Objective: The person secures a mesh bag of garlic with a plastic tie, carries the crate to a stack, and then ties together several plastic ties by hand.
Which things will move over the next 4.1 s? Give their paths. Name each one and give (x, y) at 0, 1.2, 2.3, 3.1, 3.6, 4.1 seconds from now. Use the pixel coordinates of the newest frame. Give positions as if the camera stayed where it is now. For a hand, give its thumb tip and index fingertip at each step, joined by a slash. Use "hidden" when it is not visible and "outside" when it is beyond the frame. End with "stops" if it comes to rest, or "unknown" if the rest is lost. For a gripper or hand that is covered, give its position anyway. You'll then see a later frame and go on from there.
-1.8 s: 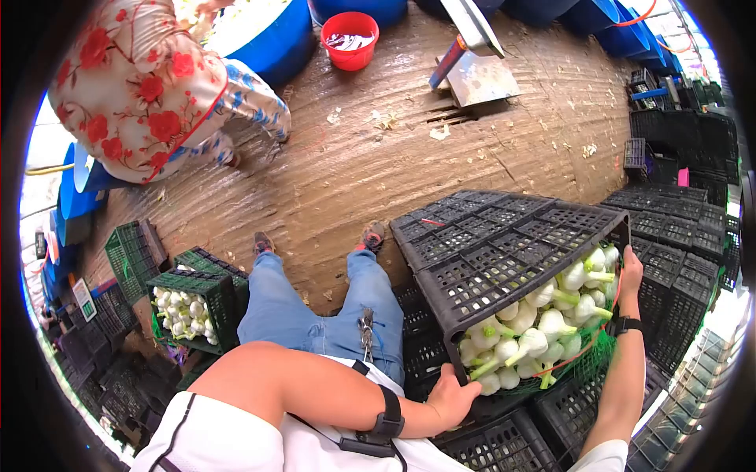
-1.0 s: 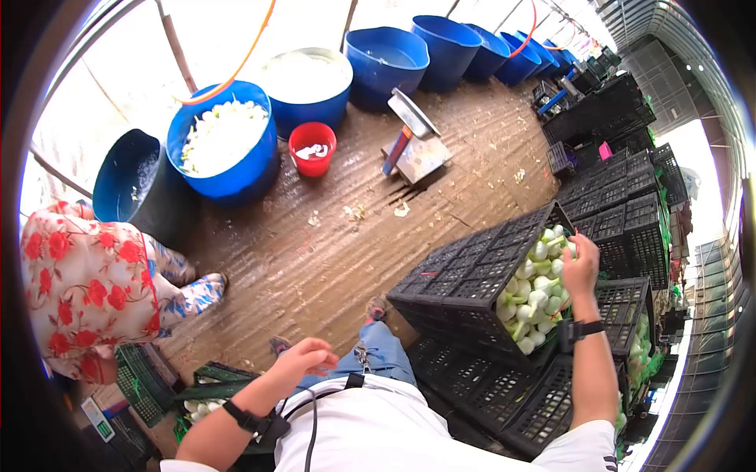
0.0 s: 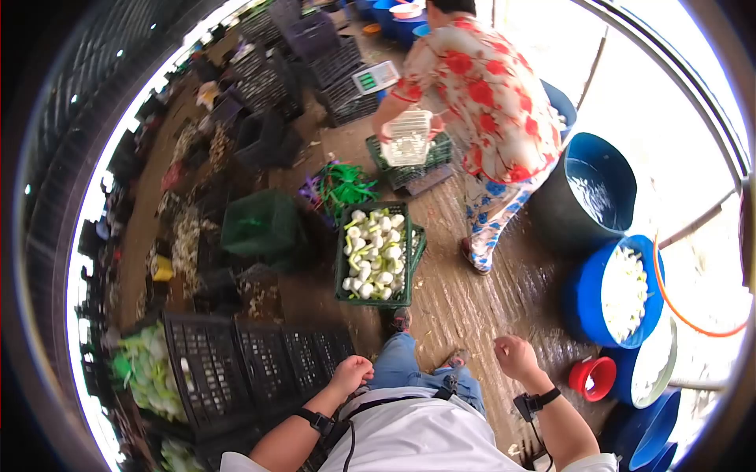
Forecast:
left hand: (370, 363)/(371, 366) (315, 308)/(317, 311) (256, 247)/(255, 252) (235, 252)/(236, 257) (319, 180)/(320, 183) (328, 177)/(329, 179)
right hand: (497, 350)/(497, 346) (409, 317)/(412, 313) (385, 239)/(384, 240) (359, 194)/(372, 184) (369, 212)/(382, 202) (366, 209)/(381, 201)

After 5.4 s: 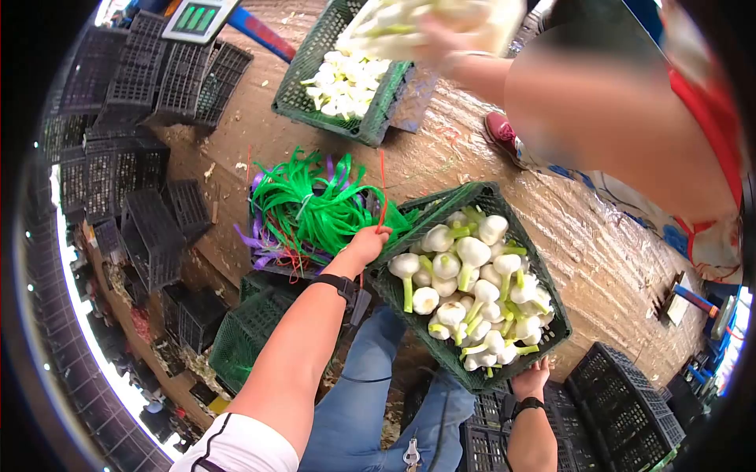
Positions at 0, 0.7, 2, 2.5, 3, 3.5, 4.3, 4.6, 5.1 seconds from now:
green mesh bag of garlic: (470, 289) (476, 289) (484, 297) (483, 296) (484, 296) (483, 295) stops
red plastic tie with knotted pale green end: (383, 212) (361, 225) (389, 240) (386, 241) (387, 243) (387, 244) (360, 267) (367, 266) (364, 277)
left hand: (387, 236)/(390, 232) (370, 228)/(369, 238) (383, 243)/(370, 256) (386, 254)/(370, 260) (385, 253)/(369, 260) (383, 259)/(369, 266) (357, 253)/(352, 260) (365, 258)/(360, 267) (366, 267)/(363, 280)
right hand: (546, 355)/(531, 347) (521, 363)/(516, 361) (509, 374)/(499, 379) (492, 386)/(493, 385) (489, 385)/(489, 386) (482, 391)/(480, 391) (489, 382)/(487, 380) (488, 382)/(485, 375) (485, 384)/(481, 378)

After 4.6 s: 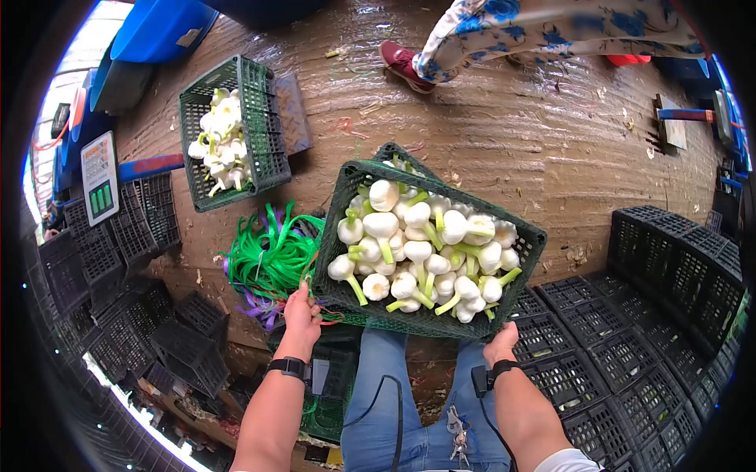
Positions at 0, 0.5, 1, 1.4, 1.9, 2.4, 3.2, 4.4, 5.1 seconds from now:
red plastic tie with knotted pale green end: (305, 289) (308, 298) (311, 304) (310, 307) (310, 306) (327, 314) (270, 249) (325, 143) (305, 155)
left hand: (303, 282)/(306, 292) (309, 289)/(316, 299) (308, 290)/(316, 308) (310, 291)/(315, 314) (310, 290)/(314, 313) (340, 306)/(337, 308) (276, 253)/(282, 264) (335, 150)/(332, 158) (316, 169)/(311, 170)
right hand: (504, 320)/(497, 314) (502, 323)/(494, 320) (501, 318)/(493, 313) (503, 314)/(492, 307) (502, 312)/(492, 307) (507, 317)/(505, 327) (559, 246)/(554, 254) (569, 220)/(568, 241) (584, 237)/(572, 246)

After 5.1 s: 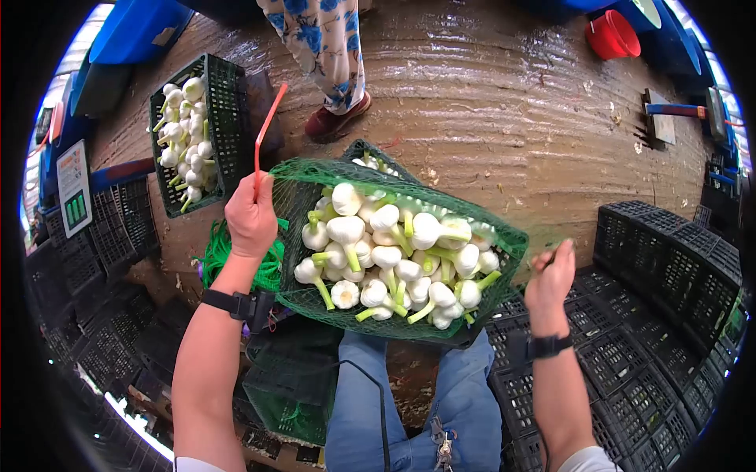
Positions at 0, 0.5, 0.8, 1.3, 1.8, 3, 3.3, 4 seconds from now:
green mesh bag of garlic: (396, 254) (390, 263) (392, 260) (385, 270) (388, 275) (396, 271) (405, 290) (419, 274)
red plastic tie with knotted pale green end: (257, 159) (262, 241) (220, 275) (270, 287) (256, 314) (238, 311) (271, 245) (353, 260)
left hand: (269, 174)/(265, 175) (249, 250)/(245, 247) (229, 288)/(237, 281) (308, 322)/(272, 291) (260, 328)/(266, 336) (223, 319)/(219, 320) (282, 283)/(272, 237) (327, 304)/(352, 270)
right hand: (570, 241)/(556, 251) (513, 294)/(508, 293) (472, 337)/(511, 305) (473, 313)/(488, 313) (509, 328)/(505, 331) (498, 333)/(526, 320) (451, 359)/(486, 347) (458, 344)/(469, 345)

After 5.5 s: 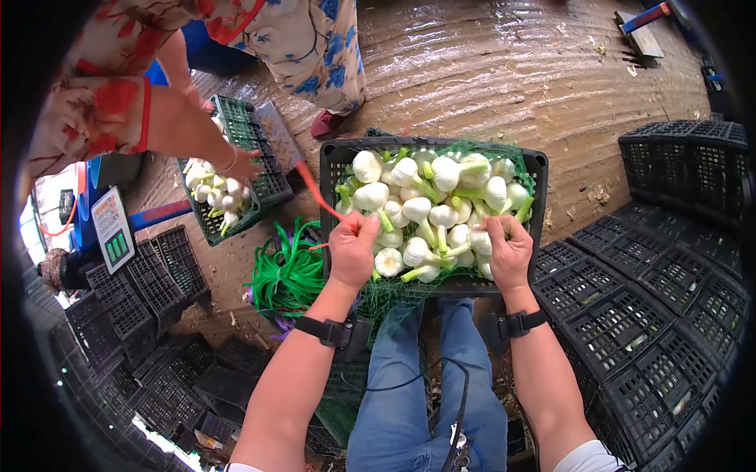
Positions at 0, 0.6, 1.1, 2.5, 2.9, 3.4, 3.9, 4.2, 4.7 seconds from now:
red plastic tie with knotted pale green end: (325, 206) (298, 221) (381, 248) (370, 258) (408, 241) (430, 240) (426, 236) (419, 205) (403, 238)
left hand: (372, 220)/(368, 235) (351, 241)/(350, 265) (463, 286)/(462, 229) (399, 340)/(364, 277) (468, 281)/(470, 249) (473, 280)/(471, 276) (481, 302)/(480, 294) (489, 283)/(488, 274) (481, 280)/(476, 280)
right hand: (490, 218)/(493, 237) (525, 272)/(532, 301) (461, 254)/(466, 270) (456, 266)/(466, 267) (470, 284)/(481, 287) (484, 295)/(527, 239) (454, 256)/(488, 220) (459, 227)/(478, 202) (462, 234)/(463, 219)

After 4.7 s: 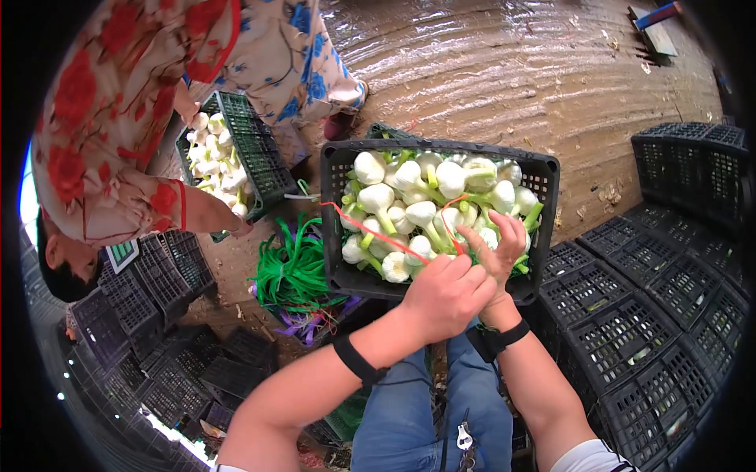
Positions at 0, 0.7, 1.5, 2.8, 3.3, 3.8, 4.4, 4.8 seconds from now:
red plastic tie with knotted pale green end: (402, 248) (202, 412) (260, 469) (313, 393) (218, 361) (202, 354) (205, 358) (222, 377)
left hand: (481, 294)/(476, 294) (195, 421)/(179, 402) (237, 470)/(234, 462) (322, 460)/(329, 455) (212, 383)/(198, 359) (191, 357)/(198, 346) (206, 373)/(216, 365) (232, 393)/(246, 387)
right hand: (465, 242)/(466, 227) (450, 263)/(446, 250) (348, 364)/(364, 348) (264, 321)/(281, 344) (237, 373)/(228, 355) (236, 382)/(224, 373) (223, 392)/(221, 372) (213, 383)/(223, 382)

